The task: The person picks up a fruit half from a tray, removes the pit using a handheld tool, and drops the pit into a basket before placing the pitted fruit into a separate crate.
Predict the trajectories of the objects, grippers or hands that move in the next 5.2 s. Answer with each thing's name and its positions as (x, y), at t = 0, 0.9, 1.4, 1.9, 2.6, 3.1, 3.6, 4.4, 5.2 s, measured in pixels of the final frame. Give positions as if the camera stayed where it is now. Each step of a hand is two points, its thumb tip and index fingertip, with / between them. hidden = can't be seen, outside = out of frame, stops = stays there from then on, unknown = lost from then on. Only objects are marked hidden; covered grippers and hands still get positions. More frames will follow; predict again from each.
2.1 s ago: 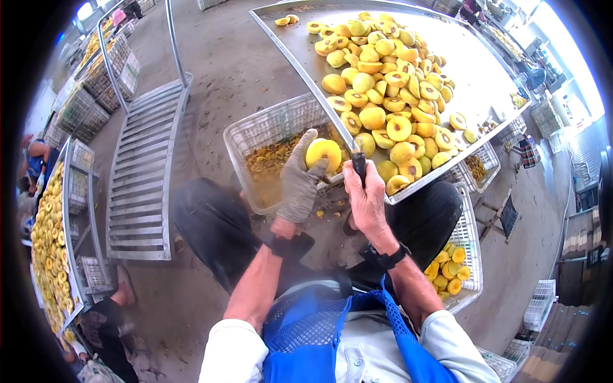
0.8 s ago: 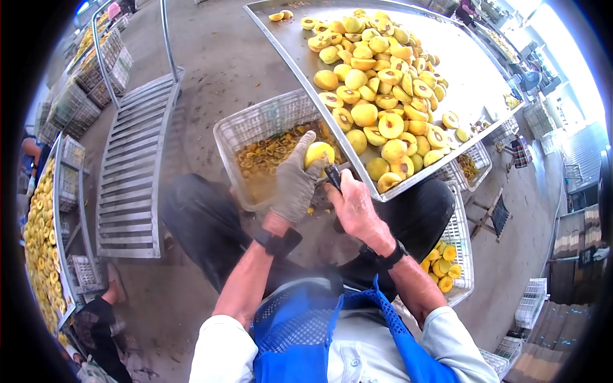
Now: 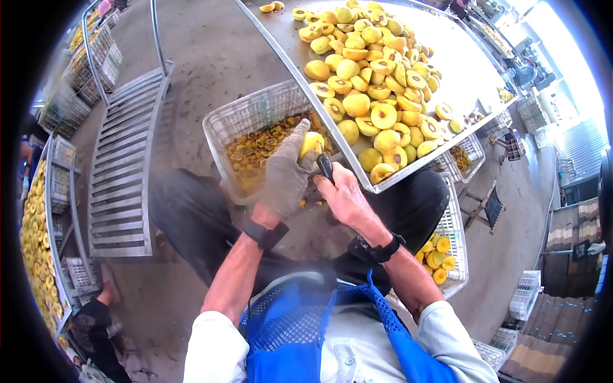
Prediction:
black-handled pitting tool: (325, 165) (316, 160) (323, 157) (330, 167) (372, 181) (395, 181) (408, 185) (422, 188) (443, 176)
yellow peach half: (310, 146) (299, 143) (309, 142) (313, 146) (391, 109) (440, 125) stops
yellow peach half: hidden hidden hidden hidden hidden hidden hidden (415, 106) (421, 120)
left hand: (317, 147)/(304, 120) (308, 154)/(292, 122) (314, 152)/(299, 123) (312, 154)/(308, 125) (408, 109)/(404, 97) (410, 103)/(410, 93) (427, 107)/(407, 95) (424, 108)/(407, 98) (423, 119)/(422, 104)
right hand: (318, 176)/(327, 176) (310, 171)/(327, 177) (318, 177)/(327, 182) (321, 185)/(334, 184) (362, 183)/(361, 187) (392, 184)/(387, 177) (403, 186)/(401, 179) (413, 190)/(411, 194) (436, 175)/(433, 180)

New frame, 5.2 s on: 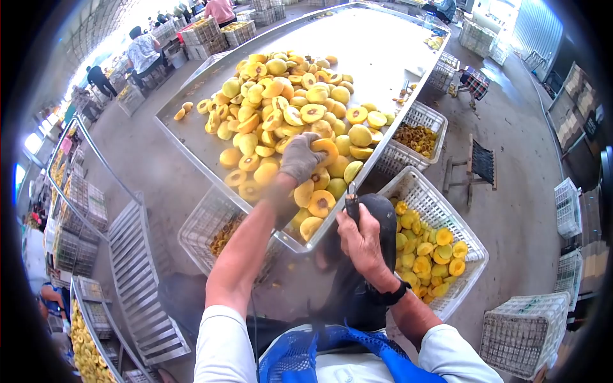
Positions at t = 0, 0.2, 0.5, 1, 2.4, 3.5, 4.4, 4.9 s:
black-handled pitting tool: (352, 207) (339, 199) (285, 207) (253, 229) (262, 235) (244, 253) (237, 262) (231, 258)
yellow peach half: (325, 151) (296, 154) (255, 191) (237, 220) (239, 225) (230, 247) stops
left hand: (325, 151)/(317, 135) (300, 154)/(289, 137) (254, 191)/(248, 174) (237, 222)/(226, 206) (242, 228)/(226, 213) (215, 238)/(230, 223) (216, 235)/(235, 232) (211, 234)/(231, 229)
right hand: (341, 212)/(343, 218) (329, 206)/(334, 212) (277, 216)/(291, 217) (250, 238)/(265, 235) (259, 246)/(271, 242) (246, 263)/(257, 263) (239, 268)/(252, 270) (232, 260)/(240, 267)

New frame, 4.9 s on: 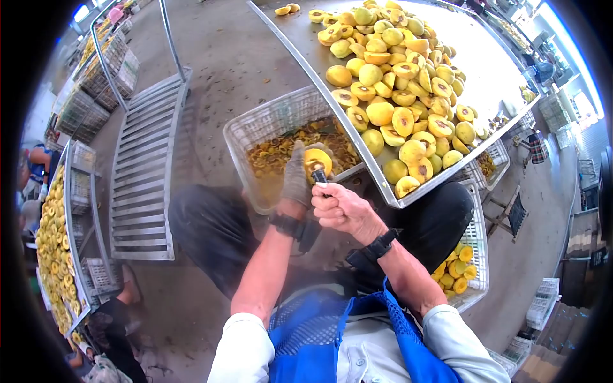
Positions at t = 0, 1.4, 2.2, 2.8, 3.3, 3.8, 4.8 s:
black-handled pitting tool: (320, 178) (349, 192) (377, 188) (360, 172) (353, 178) (333, 173) (321, 165)
yellow peach half: hidden (410, 122) (358, 131) (347, 154) (344, 156) (324, 158) (296, 149)
left hand: (297, 140)/(321, 146) (415, 114)/(407, 90) (362, 127)/(358, 117) (352, 157)/(343, 134) (344, 160)/(336, 137) (321, 154)/(323, 139) (293, 143)/(290, 131)
right hand: (319, 181)/(328, 193) (341, 196)/(346, 206) (369, 195)/(369, 199) (357, 183)/(368, 181) (351, 189)/(360, 188) (330, 181)/(342, 191) (315, 168)/(325, 179)

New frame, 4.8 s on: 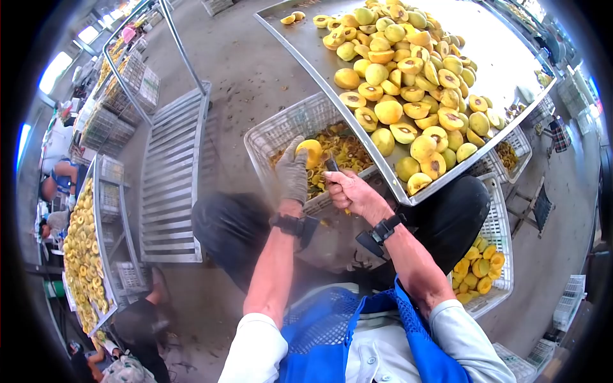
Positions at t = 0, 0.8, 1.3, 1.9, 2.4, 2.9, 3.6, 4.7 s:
black-handled pitting tool: (331, 167) (347, 180) (357, 188) (359, 168) (358, 170) (356, 178) (348, 190) (349, 198)
yellow peach half: (423, 147) (427, 144) (398, 129) (336, 151) (342, 153) (346, 160) (342, 175) (350, 178)
left hand: (305, 148)/(302, 136) (452, 157)/(444, 124) (406, 133)/(404, 114) (344, 153)/(334, 130) (345, 154)/(330, 132) (344, 161)/(337, 137) (337, 150)/(351, 157) (349, 162)/(353, 166)
right hand: (326, 170)/(337, 180) (353, 197)/(345, 196) (348, 194)/(350, 199) (352, 177)/(363, 180) (354, 179)/(365, 178) (357, 190)/(364, 188) (344, 200)/(356, 200) (344, 208)/(361, 212)

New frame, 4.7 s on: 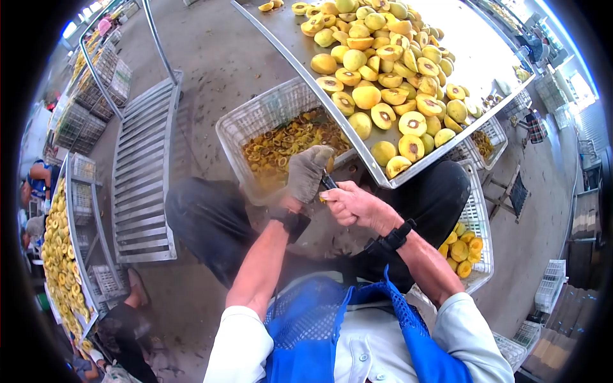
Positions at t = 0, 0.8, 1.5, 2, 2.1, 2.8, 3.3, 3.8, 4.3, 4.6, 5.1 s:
black-handled pitting tool: (328, 182) (324, 184) (314, 173) (321, 161) (322, 156) hidden hidden hidden (338, 165) (351, 158) (350, 138)
yellow peach half: (327, 163) (318, 171) (309, 162) (287, 154) (286, 152) (319, 136) (491, 252) hidden hidden hidden hidden
yellow peach half: (383, 153) (383, 153) (383, 153) (383, 153) (383, 153) (383, 153) (383, 153) (386, 145) (341, 121) (318, 127) (320, 140)
left hand: (327, 145)/(331, 149) (314, 144)/(331, 155) (297, 135)/(305, 148) (269, 129)/(285, 137) (265, 126)/(280, 134) (301, 107)/(328, 110) (420, 127)/(411, 110) (384, 151)/(397, 129) (334, 116)/(344, 105) (305, 121)/(324, 111) (307, 133)/(318, 119)
right hand: (322, 193)/(341, 196) (317, 196)/(328, 201) (324, 192)/(328, 179) (324, 173)/(329, 167) (323, 167)/(329, 163) (325, 173)/(331, 176) (329, 185)/(329, 179) (330, 184)/(335, 175) (334, 171)/(335, 176) (346, 163)/(347, 174) (337, 142)/(339, 147)

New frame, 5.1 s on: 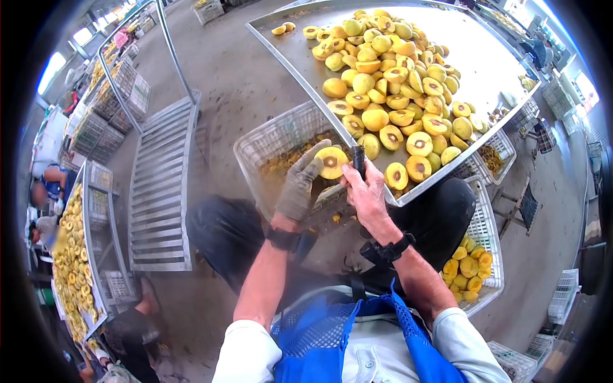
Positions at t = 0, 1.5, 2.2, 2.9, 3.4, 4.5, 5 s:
black-handled pitting tool: (358, 160) (339, 177) (336, 175) (339, 190) (344, 185) (344, 194) (348, 201)
yellow peach half: (330, 162) (323, 165) (320, 162) (321, 179) (332, 175) (335, 183) (338, 194)
left hand: (318, 156)/(329, 142) (327, 164)/(315, 149) (327, 162)/(313, 146) (306, 160)/(323, 157) (316, 158)/(333, 154) (328, 163)/(340, 168) (333, 167)/(339, 176)
right hand: (346, 164)/(348, 168) (343, 192)/(348, 188) (338, 190)/(345, 185) (339, 200)/(350, 197) (344, 199)/(351, 197) (353, 216)/(356, 208) (364, 217)/(364, 209)

